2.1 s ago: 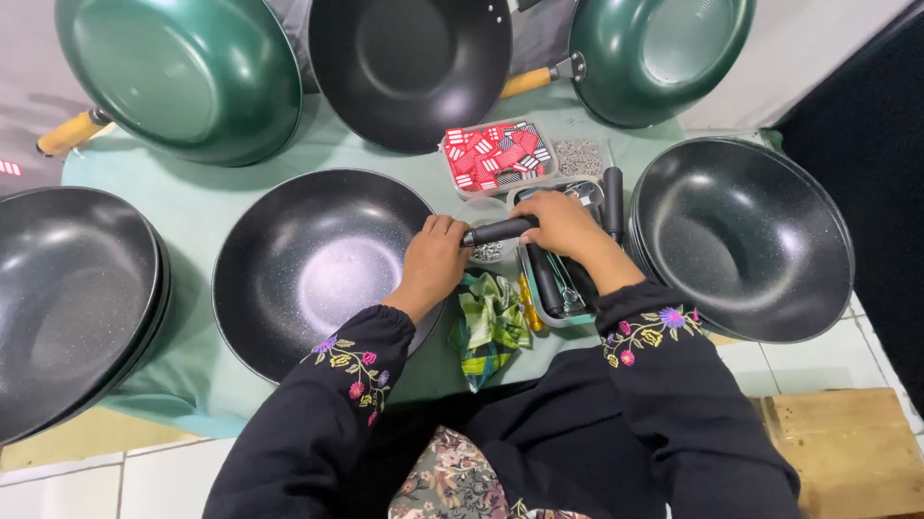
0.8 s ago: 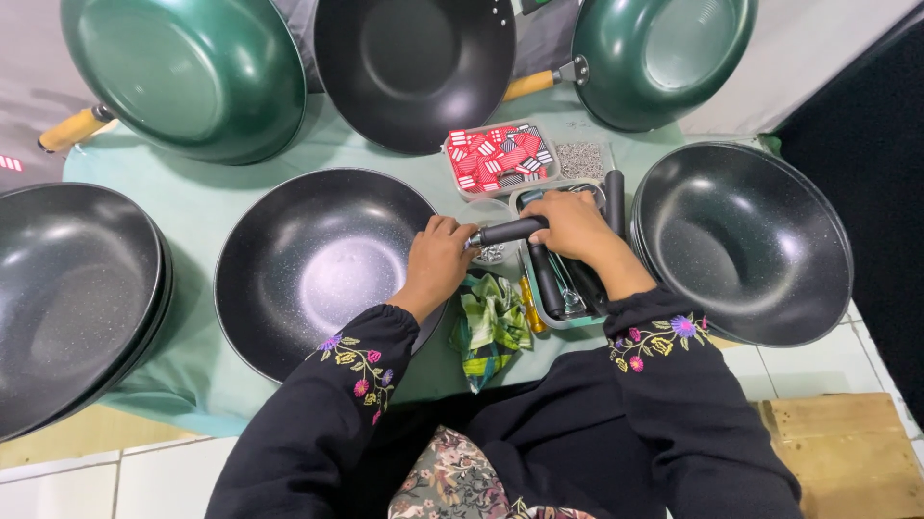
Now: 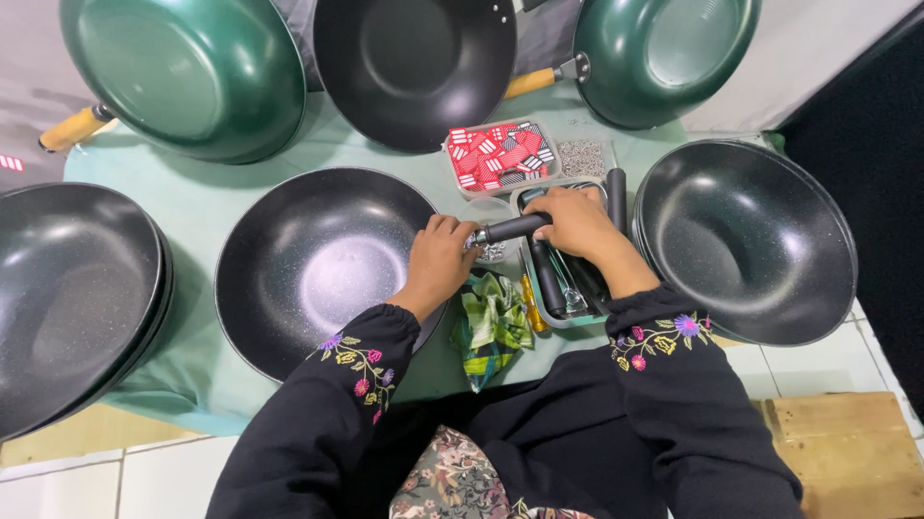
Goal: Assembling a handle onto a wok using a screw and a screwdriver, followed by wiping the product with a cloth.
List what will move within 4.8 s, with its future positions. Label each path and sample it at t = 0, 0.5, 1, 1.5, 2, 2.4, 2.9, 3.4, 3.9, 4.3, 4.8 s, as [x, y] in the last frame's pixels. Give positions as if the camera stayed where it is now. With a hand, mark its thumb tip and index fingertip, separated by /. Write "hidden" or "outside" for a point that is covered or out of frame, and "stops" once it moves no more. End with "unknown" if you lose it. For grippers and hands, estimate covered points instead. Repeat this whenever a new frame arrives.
left hand: [477, 254]/[474, 234] [471, 253]/[466, 235] [471, 255]/[465, 237] [472, 254]/[465, 237] [473, 253]/[468, 235] [474, 253]/[469, 235] [474, 255]/[473, 233] [474, 253]/[473, 232] [473, 256]/[471, 231] [462, 242]/[460, 212] [463, 282]/[459, 249]
right hand: [536, 236]/[529, 215] [528, 239]/[521, 217] [539, 237]/[532, 215] [541, 237]/[534, 215] [529, 238]/[522, 216] [530, 239]/[523, 216] [520, 228]/[518, 210] [549, 247]/[549, 217] [542, 248]/[551, 226] [557, 234]/[566, 218] [591, 197]/[599, 190]

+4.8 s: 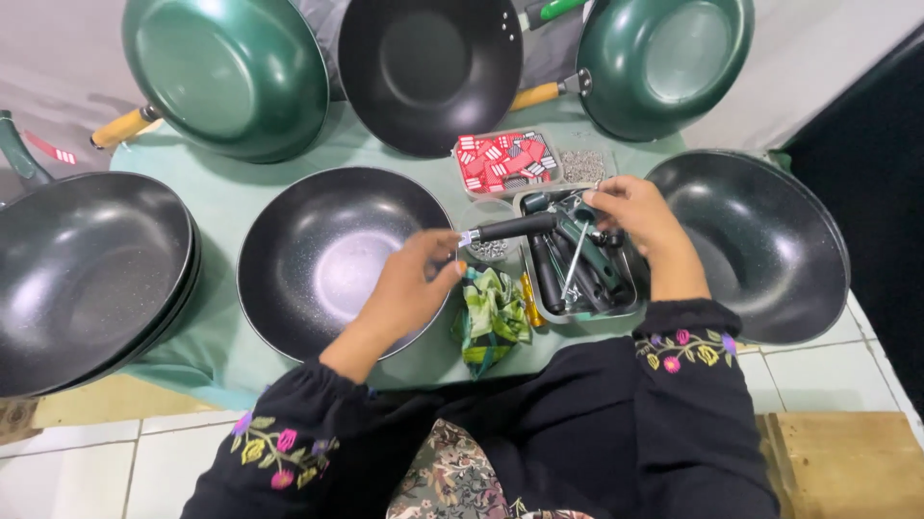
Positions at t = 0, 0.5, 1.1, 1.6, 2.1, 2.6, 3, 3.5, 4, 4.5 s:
dark green handle end cap: [583, 215] [506, 207] [463, 224] [462, 217] [417, 227] [391, 210] [343, 204] [384, 219] [431, 257] [430, 256]
long metal eye screw: [576, 255] [482, 238] [437, 223] [455, 219] [457, 220] [440, 226] [441, 214] [444, 208] [474, 216] [476, 214]
left hand: [461, 267]/[458, 237] [465, 269]/[467, 244] [389, 222]/[398, 217] [408, 240]/[415, 235] [400, 226]/[397, 224] [392, 217]/[364, 189] [343, 208]/[321, 181] [387, 225]/[383, 187] [429, 254]/[431, 240] [425, 254]/[428, 242]
right hand: [586, 196]/[595, 192] [522, 187]/[517, 199] [496, 221]/[485, 221] [500, 202]/[506, 199] [503, 208]/[493, 197] [489, 234]/[477, 229] [494, 225]/[484, 222] [500, 218]/[491, 213] [530, 183]/[524, 177] [527, 181]/[525, 178]

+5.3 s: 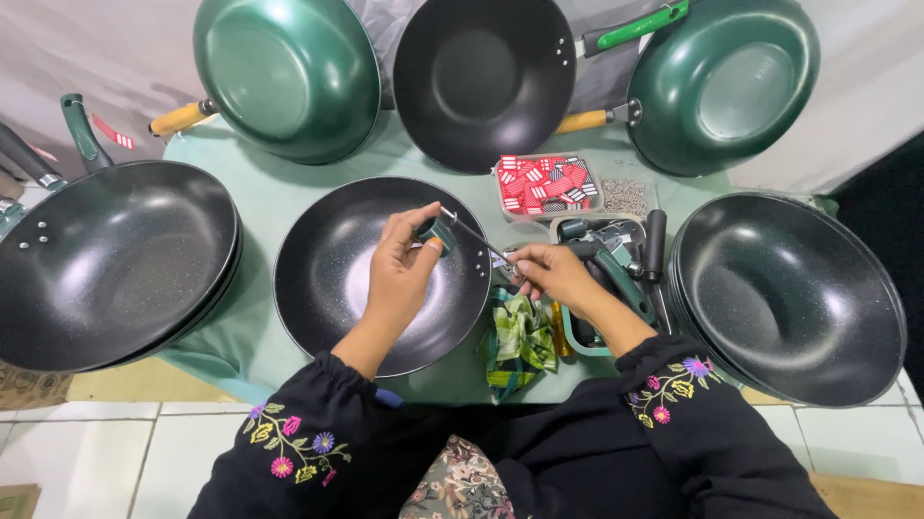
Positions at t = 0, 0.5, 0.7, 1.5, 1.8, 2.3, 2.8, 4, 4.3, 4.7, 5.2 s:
dark green handle end cap: [436, 235] [444, 242] [447, 243] [443, 240] [442, 241] [425, 229] [408, 222] [496, 248] [521, 246] [569, 242] [625, 229]
long metal eye screw: [482, 242] [487, 239] [492, 240] [484, 230] [480, 230] [487, 223] [474, 237] [466, 244] [487, 244] [541, 248] [585, 236]
left hand: [432, 245]/[434, 206] [445, 252]/[439, 205] [449, 253]/[445, 206] [445, 252]/[434, 198] [445, 253]/[451, 211] [419, 232]/[418, 197] [403, 217]/[404, 198] [423, 238]/[428, 213] [449, 248]/[457, 235] [493, 265]/[504, 252] [534, 251]/[540, 228]
right hand: [522, 266]/[511, 261] [523, 255]/[512, 252] [526, 253]/[516, 249] [535, 243]/[523, 239] [536, 243]/[523, 238] [545, 238]/[532, 233] [538, 243]/[524, 240] [528, 249]/[516, 246] [543, 239]/[539, 228] [593, 234]/[592, 224] [654, 222]/[646, 216]

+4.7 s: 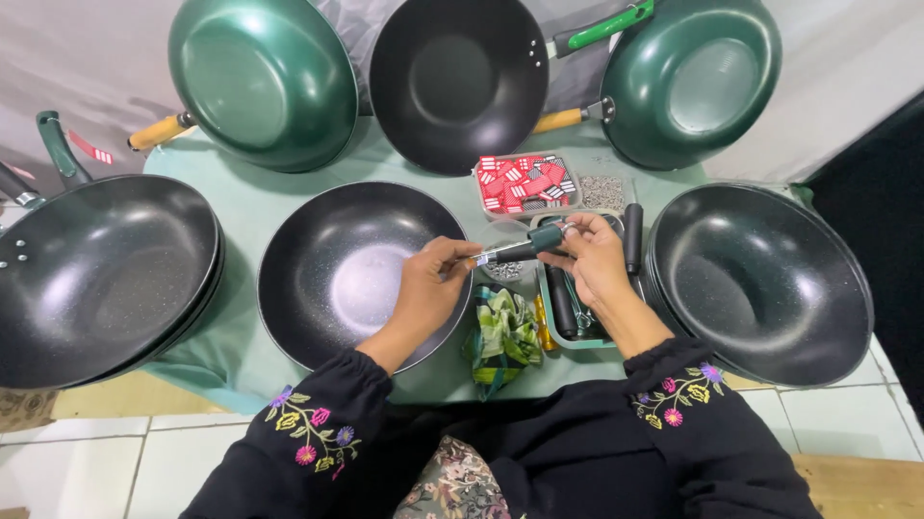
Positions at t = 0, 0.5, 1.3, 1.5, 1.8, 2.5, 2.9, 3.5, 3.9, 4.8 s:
dark green handle end cap: [546, 238] [600, 223] [665, 233] [641, 232] [594, 241] [583, 244] stops
long metal eye screw: [517, 245] [560, 232] [622, 238] [605, 240] [612, 233] [602, 241] [604, 243] [599, 249] hidden hidden
left hand: [470, 263]/[479, 250] [510, 248]/[514, 226] [490, 268]/[492, 248] stops
right hand: [568, 229]/[567, 219] [626, 215]/[619, 209] [699, 226]/[690, 221] [673, 224]/[664, 220] [623, 231]/[613, 228] [584, 264]/[583, 229] [583, 260]/[582, 228] [580, 260]/[575, 234] stops

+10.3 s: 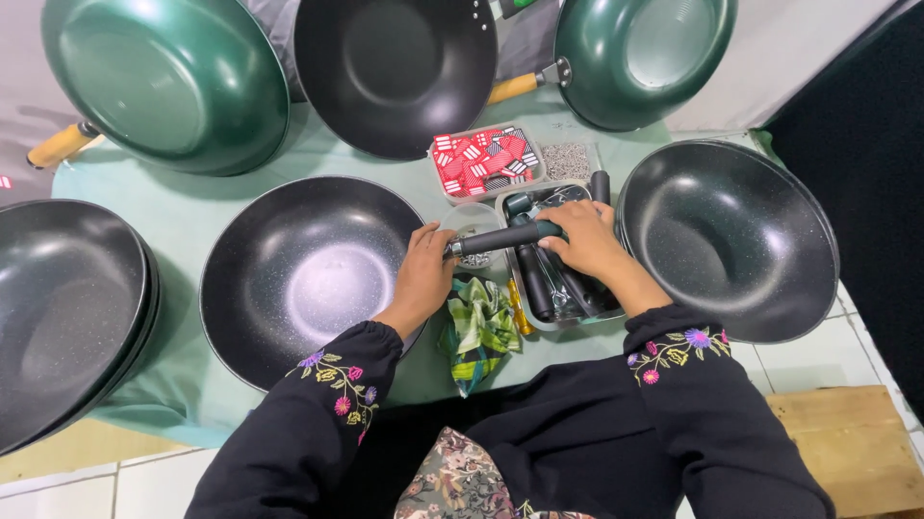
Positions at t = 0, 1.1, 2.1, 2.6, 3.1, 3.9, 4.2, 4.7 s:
right hand: [542, 241]/[540, 218] [543, 246]/[541, 220] [541, 241]/[540, 218] [541, 243]/[542, 220] [543, 249]/[544, 220] [543, 244]/[543, 219] [546, 242]/[541, 206] [571, 231]/[563, 209]

